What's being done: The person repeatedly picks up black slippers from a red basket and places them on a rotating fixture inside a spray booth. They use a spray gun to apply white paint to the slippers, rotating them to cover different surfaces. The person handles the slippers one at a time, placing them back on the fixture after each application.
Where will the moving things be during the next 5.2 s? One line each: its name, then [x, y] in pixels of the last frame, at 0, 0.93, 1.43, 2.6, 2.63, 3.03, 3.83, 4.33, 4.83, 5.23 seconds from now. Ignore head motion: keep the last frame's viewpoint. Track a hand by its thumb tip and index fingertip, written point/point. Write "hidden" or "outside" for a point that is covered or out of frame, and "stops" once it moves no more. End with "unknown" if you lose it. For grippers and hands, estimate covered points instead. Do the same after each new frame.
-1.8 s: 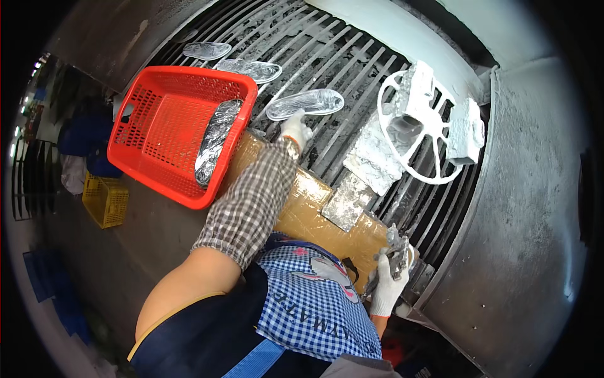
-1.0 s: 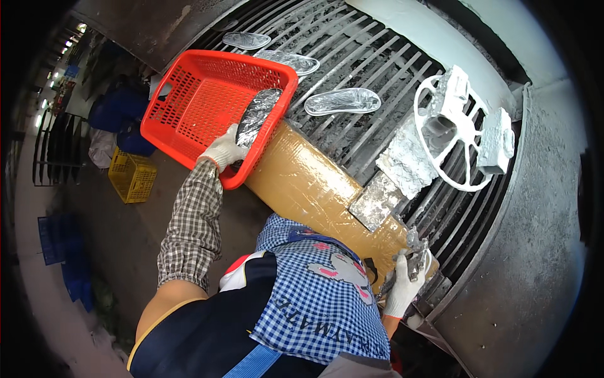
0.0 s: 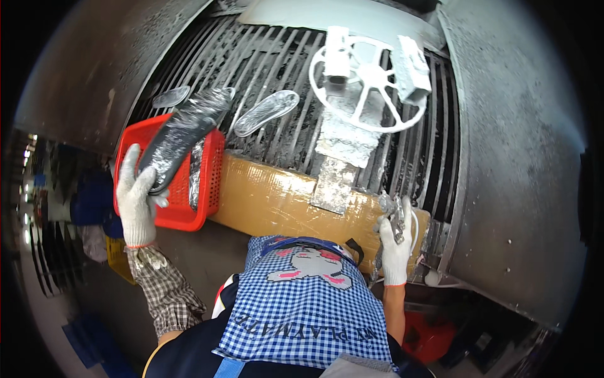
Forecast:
metal spray gun: [394, 215] [368, 219] [409, 211] [386, 222] [386, 221] [386, 221] [389, 220] [416, 202] [411, 122] [424, 115]
black film-wrapped slipper: [184, 137] [375, 179] [378, 179] [395, 37] [393, 35] [381, 38] [380, 45] stops
left hand: [151, 169]/[144, 149] [344, 174]/[356, 177] [346, 177]/[360, 173] [336, 10]/[338, 3] [334, 9]/[337, 2] [329, 14]/[330, 8] [329, 29]/[330, 28] [311, 94]/[305, 86] [345, 127]/[355, 114] [348, 125]/[357, 116]
right hand: [385, 220]/[404, 199] [358, 223]/[380, 187] [396, 210]/[425, 183] [372, 229]/[387, 200] [373, 229]/[388, 200] [373, 228]/[388, 200] [375, 226]/[391, 200] [410, 205]/[424, 181] [401, 139]/[415, 89] [421, 123]/[429, 91]

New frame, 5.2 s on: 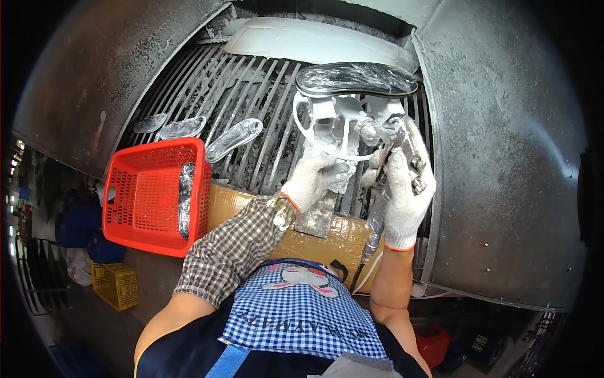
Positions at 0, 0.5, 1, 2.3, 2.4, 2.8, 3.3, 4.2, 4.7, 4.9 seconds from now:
metal spray gun: [394, 146] [399, 152] [417, 151] [440, 160] [436, 158] [455, 159] [464, 177] [453, 182] [436, 174] [430, 175]
left hand: [327, 156]/[335, 146] [330, 159]/[338, 149] [331, 157]/[340, 149] [313, 150]/[325, 143] [311, 150]/[323, 143] [298, 142]/[310, 139] [280, 127]/[292, 125] [303, 143]/[317, 139] [286, 127]/[296, 124] [282, 120]/[290, 119]
right hand: [391, 154]/[399, 124] [397, 159]/[409, 129] [418, 152]/[429, 129] [444, 162]/[454, 141] [439, 162]/[447, 141] [459, 162]/[467, 145] [468, 182]/[475, 162] [456, 192]/[461, 166] [442, 179]/[446, 154] [435, 181]/[438, 155]

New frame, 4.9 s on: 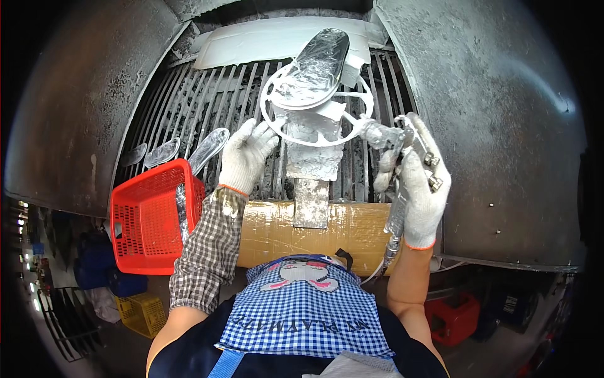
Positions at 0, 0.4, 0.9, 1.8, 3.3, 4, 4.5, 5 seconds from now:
metal spray gun: [402, 144] [394, 131] [396, 117] [435, 127] [423, 154] [427, 151] [396, 153] [379, 114]
left hand: [248, 125]/[257, 121] [242, 114]/[250, 111] [260, 132]/[263, 133] [289, 143]/[301, 136] [253, 131]/[262, 128] [281, 138]/[293, 129] [261, 129]/[274, 123] [263, 140]/[271, 138]
right hand: [407, 149]/[408, 119] [400, 135]/[403, 107] [402, 118]/[406, 94] [436, 127]/[449, 109] [430, 160]/[436, 132] [426, 160]/[430, 131] [401, 159]/[404, 126] [381, 115]/[383, 92]

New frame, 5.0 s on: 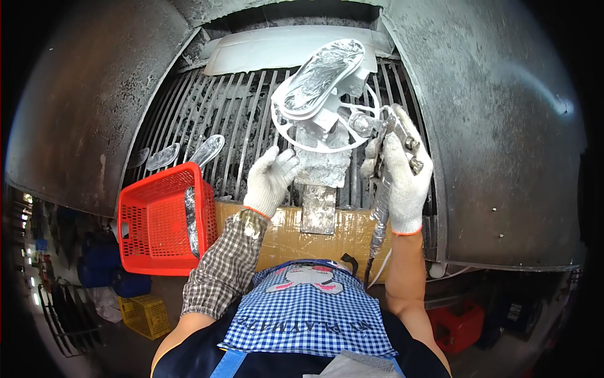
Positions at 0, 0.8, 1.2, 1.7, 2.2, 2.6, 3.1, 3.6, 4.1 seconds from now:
metal spray gun: [387, 134] [372, 150] [397, 191] [392, 217] [383, 220] [376, 217] [368, 217] [360, 219] [365, 223]
black film-wrapped slipper: [322, 77] [322, 77] [322, 77] [322, 73] [213, 73] [228, 139] [240, 147] stops
black film-wrapped slipper: [192, 220] [192, 220] [192, 220] [192, 220] [192, 220] [192, 220] [192, 220] [192, 220] [189, 193]
left hand: [271, 151]/[278, 149] [280, 149]/[289, 137] [303, 148]/[315, 145] [338, 69]/[334, 75] [218, 67]/[225, 58] [231, 133]/[232, 134] [247, 157]/[255, 161] [181, 180]/[174, 179] [200, 188]/[176, 186]
right hand: [389, 137]/[391, 111] [376, 164]/[384, 127] [396, 198]/[402, 172] [390, 221]/[400, 200] [383, 226]/[392, 205] [375, 225]/[385, 203] [369, 227]/[376, 204] [361, 227]/[366, 205] [365, 229]/[371, 210]

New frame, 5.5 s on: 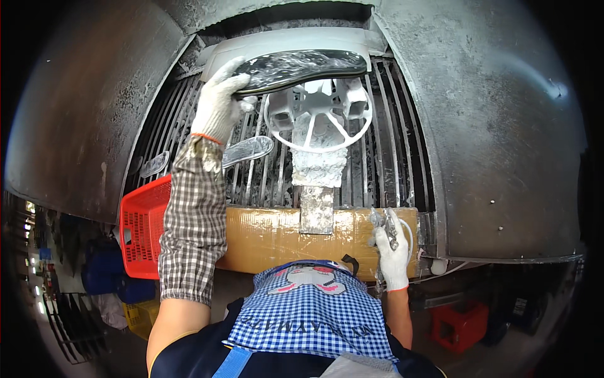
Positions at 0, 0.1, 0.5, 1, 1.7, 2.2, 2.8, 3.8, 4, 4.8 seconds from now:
metal spray gun: [386, 226] [388, 226] [388, 227] [387, 227] [346, 150] [353, 128] [378, 128] [394, 125] [405, 122] [425, 125]
black film-wrapped slipper: [297, 71] [307, 70] [311, 70] [312, 72] stops
left hand: [244, 76]/[244, 60] [254, 70]/[255, 56] [261, 72]/[261, 59] [252, 78]/[246, 76] [299, 152]/[306, 138] [306, 155]/[314, 143] [310, 155]/[317, 143] [306, 152]/[317, 141] [302, 152]/[313, 142] [282, 149]/[292, 139]
right hand: [378, 230]/[387, 211] [380, 231]/[389, 212] [381, 231]/[389, 212] [381, 230]/[390, 212] [348, 170]/[351, 125] [352, 137]/[358, 102] [370, 136]/[383, 106] [391, 132]/[400, 104] [403, 126]/[413, 102] [426, 128]/[432, 107]

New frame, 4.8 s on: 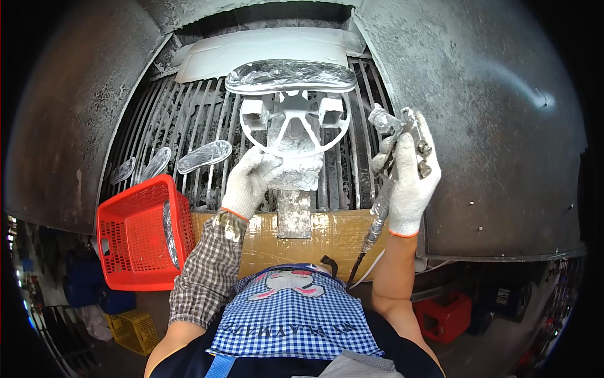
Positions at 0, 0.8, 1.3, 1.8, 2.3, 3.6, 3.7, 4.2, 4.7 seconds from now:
metal spray gun: [402, 131] [408, 163] [400, 167] [375, 155] [371, 150] [376, 132] [381, 133] [405, 133] [396, 148]
left hand: [257, 156]/[267, 145] [241, 143]/[250, 139] [262, 154]/[275, 147] [240, 145]/[252, 139] [231, 139]/[239, 136] [268, 156]/[280, 145] [266, 155]/[278, 145] [253, 150]/[266, 142] [242, 147]/[255, 139]
right hand: [403, 135]/[409, 114] [416, 168]/[419, 140] [410, 171]/[413, 141] [380, 160]/[381, 130] [377, 156]/[379, 125] [378, 136]/[383, 112] [383, 135]/[388, 112] [408, 138]/[414, 117] [401, 155]/[405, 129]

